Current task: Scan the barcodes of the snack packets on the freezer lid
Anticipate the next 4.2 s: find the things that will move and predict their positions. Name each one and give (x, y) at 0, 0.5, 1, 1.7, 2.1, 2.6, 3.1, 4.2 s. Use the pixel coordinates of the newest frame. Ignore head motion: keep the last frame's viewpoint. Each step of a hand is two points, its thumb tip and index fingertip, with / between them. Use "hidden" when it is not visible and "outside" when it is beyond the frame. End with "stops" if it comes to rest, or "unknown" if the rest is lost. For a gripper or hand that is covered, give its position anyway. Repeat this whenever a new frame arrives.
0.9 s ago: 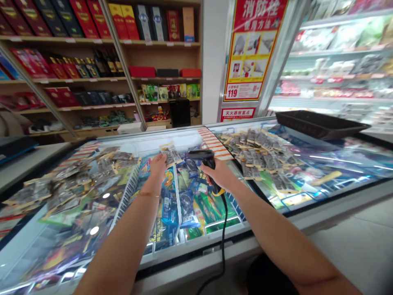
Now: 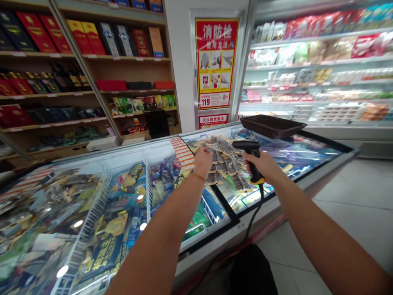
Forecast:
black and yellow barcode scanner: (252, 152) (208, 161) (158, 177) (159, 184) (154, 188) (151, 191) (162, 183) (221, 166)
small tan-edged snack packet: hidden hidden (101, 187) (118, 180) (122, 179) (122, 179) (129, 177) hidden
left hand: (212, 153)/(207, 150) (161, 164)/(154, 159) (109, 186)/(106, 187) (123, 190)/(111, 172) (122, 185)/(107, 172) (122, 184)/(110, 172) (129, 181)/(120, 176) unknown
right hand: (240, 155)/(246, 157) (198, 164)/(204, 167) (148, 184)/(156, 182) (152, 191)/(158, 192) (147, 199)/(153, 197) (144, 200)/(150, 199) (154, 190)/(161, 191) (211, 170)/(217, 172)

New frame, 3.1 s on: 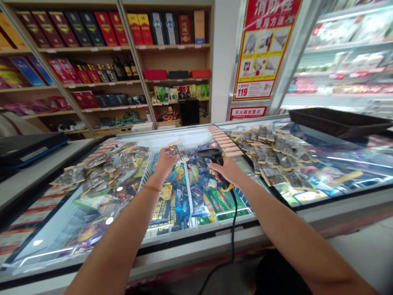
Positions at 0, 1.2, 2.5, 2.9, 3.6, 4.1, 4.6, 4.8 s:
black and yellow barcode scanner: (216, 159) (283, 151) (214, 157) (209, 163) (209, 164) stops
small tan-edged snack packet: hidden hidden (174, 158) (178, 161) (185, 167) (188, 174) (175, 154) (172, 152)
right hand: (208, 164)/(215, 166) (268, 155)/(276, 158) (205, 163)/(211, 163) (202, 168)/(208, 169) (202, 170)/(207, 170) (202, 170)/(208, 171) (200, 172)/(205, 172) (199, 174)/(205, 173)

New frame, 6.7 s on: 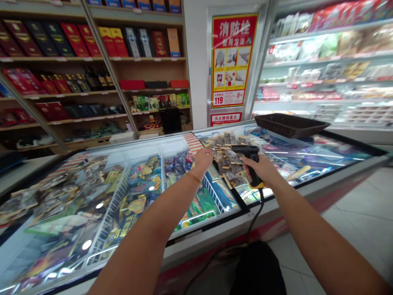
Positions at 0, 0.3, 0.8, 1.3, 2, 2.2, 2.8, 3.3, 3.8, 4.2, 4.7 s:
black and yellow barcode scanner: (251, 157) (202, 156) (179, 167) (177, 168) (168, 173) (167, 175) (170, 173) (224, 152) (273, 156) (261, 157) (196, 158)
small tan-edged snack packet: hidden hidden hidden (127, 178) (128, 163) (131, 164) (135, 165) (179, 154) (228, 140) (227, 139) hidden
left hand: (211, 152)/(211, 153) (154, 165)/(149, 162) (118, 177)/(106, 179) (134, 180)/(121, 180) (132, 172)/(131, 172) (134, 172)/(133, 171) (136, 174)/(135, 172) (180, 158)/(171, 153) (234, 149)/(232, 146) (225, 144)/(222, 145) (144, 165)/(139, 160)
right hand: (239, 158)/(245, 161) (192, 159)/(199, 161) (168, 171)/(175, 169) (168, 174)/(175, 174) (162, 183)/(168, 182) (162, 186)/(168, 183) (164, 182)/(169, 181) (215, 156)/(220, 160) (260, 157)/(266, 160) (249, 158)/(255, 161) (186, 161)/(193, 164)

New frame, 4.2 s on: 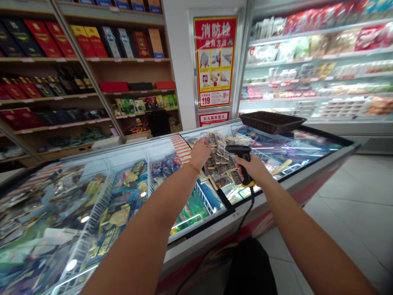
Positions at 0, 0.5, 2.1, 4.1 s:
black and yellow barcode scanner: (243, 156) (178, 162) (158, 176) (247, 154)
small tan-edged snack packet: hidden hidden (117, 174) (205, 141)
left hand: (210, 145)/(207, 146) (126, 173)/(120, 168) (110, 180)/(114, 180) (209, 145)/(204, 142)
right hand: (232, 158)/(238, 160) (168, 166)/(176, 168) (150, 185)/(159, 185) (236, 158)/(242, 160)

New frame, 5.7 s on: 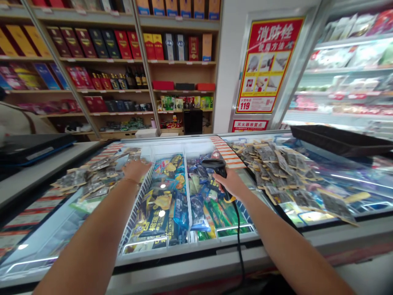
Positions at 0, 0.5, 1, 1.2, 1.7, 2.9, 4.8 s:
small tan-edged snack packet: hidden (169, 170) (174, 167) (175, 165) (176, 158) hidden hidden
left hand: (152, 163)/(142, 163) (173, 170)/(170, 171) (179, 171)/(169, 168) (174, 167)/(170, 165) (179, 166)/(177, 163) unknown
right hand: (211, 175)/(218, 177) (213, 174)/(219, 175) (214, 173)/(220, 175) (212, 175)/(218, 177) (210, 181)/(212, 181) (218, 173)/(224, 175) (205, 166)/(210, 167)

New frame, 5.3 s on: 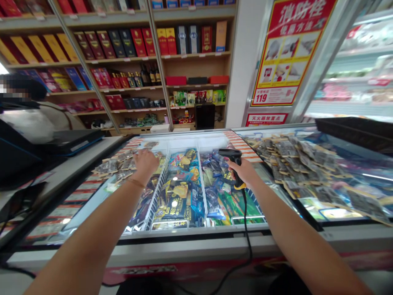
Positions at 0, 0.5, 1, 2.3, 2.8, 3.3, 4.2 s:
black and yellow barcode scanner: (235, 159) (236, 161) (231, 163) (242, 158) (345, 148) (340, 148) (235, 158)
small tan-edged snack packet: hidden (200, 160) hidden (197, 152) (265, 137) (287, 139) hidden
left hand: (164, 157)/(158, 158) (201, 159)/(195, 155) unknown
right hand: (225, 162)/(231, 164) (226, 164)/(232, 165) (223, 167)/(229, 170) (233, 161)/(239, 164) (322, 150)/(331, 154) (322, 149)/(329, 152) (226, 162)/(232, 163)

